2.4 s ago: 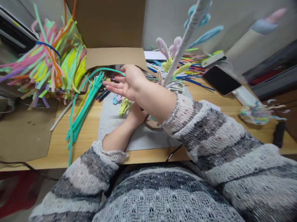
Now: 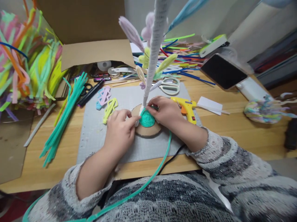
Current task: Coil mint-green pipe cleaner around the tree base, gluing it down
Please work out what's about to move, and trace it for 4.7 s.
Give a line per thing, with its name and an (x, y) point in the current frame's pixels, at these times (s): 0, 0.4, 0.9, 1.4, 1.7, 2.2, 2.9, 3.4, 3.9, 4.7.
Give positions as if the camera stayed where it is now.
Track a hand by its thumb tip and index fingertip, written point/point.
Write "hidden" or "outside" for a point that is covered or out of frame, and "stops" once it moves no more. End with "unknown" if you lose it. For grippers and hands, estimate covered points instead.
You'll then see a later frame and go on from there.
long mint-green pipe cleaner: (151, 179) (151, 179) (150, 181) (152, 183) (155, 181) (161, 183) (85, 95) (95, 116) (96, 123) (96, 123)
left hand: (133, 121)/(140, 119) (135, 122)/(141, 119) (138, 122)/(141, 118) (140, 118)/(142, 115) (140, 114)/(142, 114) (141, 114)/(142, 114) (141, 114)/(143, 113) (140, 114)/(143, 113) (139, 114)/(144, 109) (141, 114)/(149, 109)
right hand: (147, 107)/(147, 108) (147, 107)/(147, 108) (150, 107)/(148, 107) (152, 108)/(147, 106) (151, 109)/(147, 109) (156, 110)/(149, 110) (153, 107)/(148, 108) stops

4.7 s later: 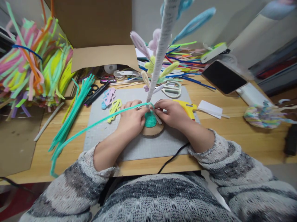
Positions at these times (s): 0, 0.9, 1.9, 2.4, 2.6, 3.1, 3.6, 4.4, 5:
long mint-green pipe cleaner: (102, 121) (131, 153) (132, 153) (131, 153) (131, 154) (131, 156) (132, 152) (132, 151) (135, 151)
left hand: (143, 115)/(151, 110) (145, 116)/(149, 113) (145, 116)/(149, 113) (144, 115)/(149, 113) (146, 116)/(150, 112) (152, 124)/(156, 117) (148, 116)/(153, 114) (149, 115)/(149, 111) (150, 113)/(151, 111)
right hand: (155, 110)/(151, 112) (162, 124)/(157, 123) stops

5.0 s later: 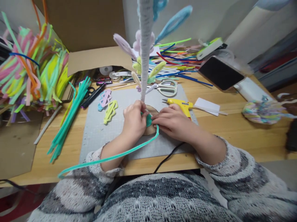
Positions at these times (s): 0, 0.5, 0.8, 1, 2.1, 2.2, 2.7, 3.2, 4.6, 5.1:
long mint-green pipe cleaner: (130, 151) (129, 152) (127, 156) (127, 158) (146, 174) (149, 174) (158, 144) (151, 125) (149, 122) (148, 122)
left hand: (145, 113)/(146, 111) (132, 101)/(132, 101) (127, 108)/(127, 105) (131, 113)/(130, 111) unknown
right hand: (156, 125)/(151, 125) (156, 124)/(151, 125) (156, 125)/(149, 122) (155, 125)/(150, 120) (154, 121)/(145, 119) (153, 122)/(145, 118) (158, 119)/(146, 116) stops

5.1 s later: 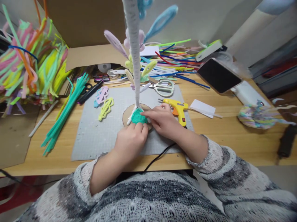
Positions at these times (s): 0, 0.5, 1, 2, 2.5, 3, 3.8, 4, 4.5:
right hand: (151, 118)/(141, 116) (149, 117)/(142, 115) (149, 119)/(147, 124) (145, 120)/(136, 114) (150, 114)/(143, 111) (147, 121)/(137, 115) (144, 117)/(137, 109) (144, 116)/(136, 110) (149, 112)/(141, 105)

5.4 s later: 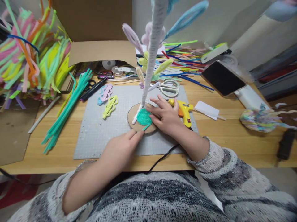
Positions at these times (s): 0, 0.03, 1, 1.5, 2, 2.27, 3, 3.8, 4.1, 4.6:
long mint-green pipe cleaner: (145, 128) (145, 128) (140, 123) (129, 127) (109, 138) (103, 127) (108, 111) (109, 116) (109, 114) (109, 114)
left hand: (131, 142)/(143, 133) (131, 141)/(142, 132) (131, 127)/(139, 127) (126, 131)/(130, 120) (119, 151)/(118, 136) (114, 125)/(116, 124) (137, 120)/(136, 120) stops
right hand: (151, 115)/(145, 111) (151, 115)/(145, 111) (149, 123)/(141, 116) (147, 131)/(141, 128) stops

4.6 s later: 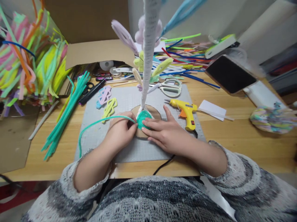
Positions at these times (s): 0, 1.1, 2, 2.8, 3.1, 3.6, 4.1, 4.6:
long mint-green pipe cleaner: (107, 118) (107, 112) (108, 118) (107, 120) (106, 121) (108, 119) (107, 116) (107, 116)
left hand: (136, 124)/(136, 124) (137, 123)/(134, 117) (138, 123)/(141, 115) (138, 123)/(141, 116) (139, 123)/(141, 116) (138, 123)/(141, 116) (137, 122)/(137, 110) (138, 122)/(137, 110)
right hand: (149, 137)/(141, 132) (150, 114)/(142, 113) (147, 116)/(143, 114) (156, 113)/(149, 109) (151, 126)/(145, 121) (156, 120)/(150, 111) (135, 137)/(137, 118) (135, 137)/(137, 117)

